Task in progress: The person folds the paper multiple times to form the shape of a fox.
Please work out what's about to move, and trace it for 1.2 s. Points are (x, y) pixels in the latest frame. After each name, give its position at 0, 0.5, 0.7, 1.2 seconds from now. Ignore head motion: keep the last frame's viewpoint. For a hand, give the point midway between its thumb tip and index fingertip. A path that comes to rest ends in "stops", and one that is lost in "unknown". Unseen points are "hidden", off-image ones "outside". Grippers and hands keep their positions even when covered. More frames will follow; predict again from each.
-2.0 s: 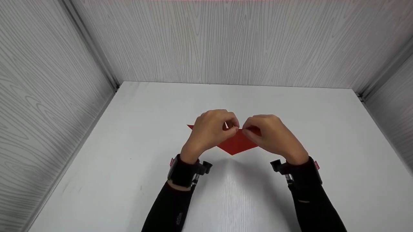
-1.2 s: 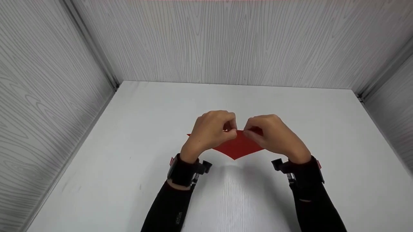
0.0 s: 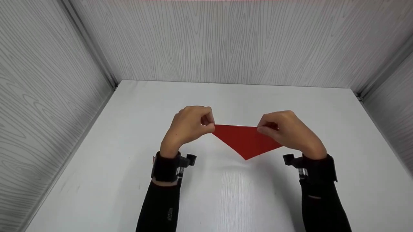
left hand: (207, 123) (201, 121) (196, 118) (211, 119)

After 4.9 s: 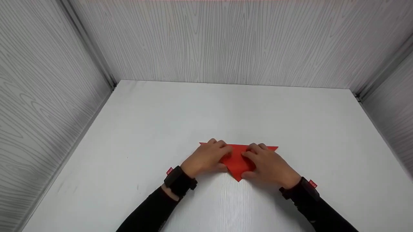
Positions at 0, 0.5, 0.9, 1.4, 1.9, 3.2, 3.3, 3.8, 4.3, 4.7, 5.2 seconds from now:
left hand: (226, 158) (223, 158) (223, 156) (225, 151) (230, 149) (229, 151) stops
right hand: (240, 161) (247, 161) (250, 158) (250, 156) (251, 157) (254, 156) stops

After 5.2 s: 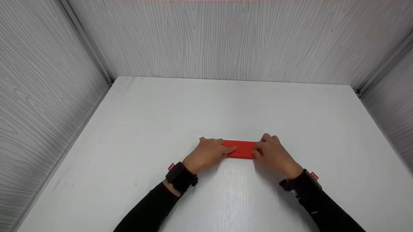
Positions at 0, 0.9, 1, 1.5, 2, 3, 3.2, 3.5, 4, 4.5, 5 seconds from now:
left hand: (228, 148) (228, 148) (227, 148) (226, 149) (231, 153) (230, 158) (230, 158) (231, 158) (229, 157) (221, 157) (216, 157)
right hand: (252, 151) (246, 145) (244, 145) stops

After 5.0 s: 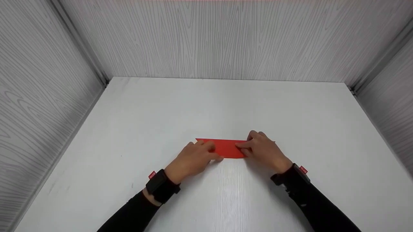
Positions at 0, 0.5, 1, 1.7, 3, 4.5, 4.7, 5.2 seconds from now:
left hand: (213, 157) (208, 156) (203, 155) (224, 148) stops
right hand: (238, 143) (239, 143) (239, 143) (238, 144) (232, 144) (241, 145) (244, 145) (252, 146)

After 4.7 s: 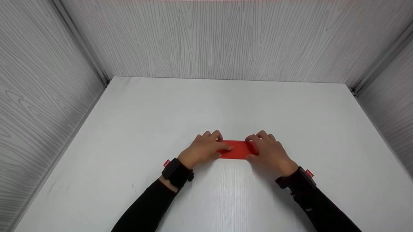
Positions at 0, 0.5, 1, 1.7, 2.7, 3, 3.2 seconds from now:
left hand: (223, 148) (223, 148) (223, 148) (227, 144) (232, 144) (231, 143) (231, 139)
right hand: (244, 145) (252, 147) (258, 147) (263, 145) (263, 144) (263, 141) (264, 139)

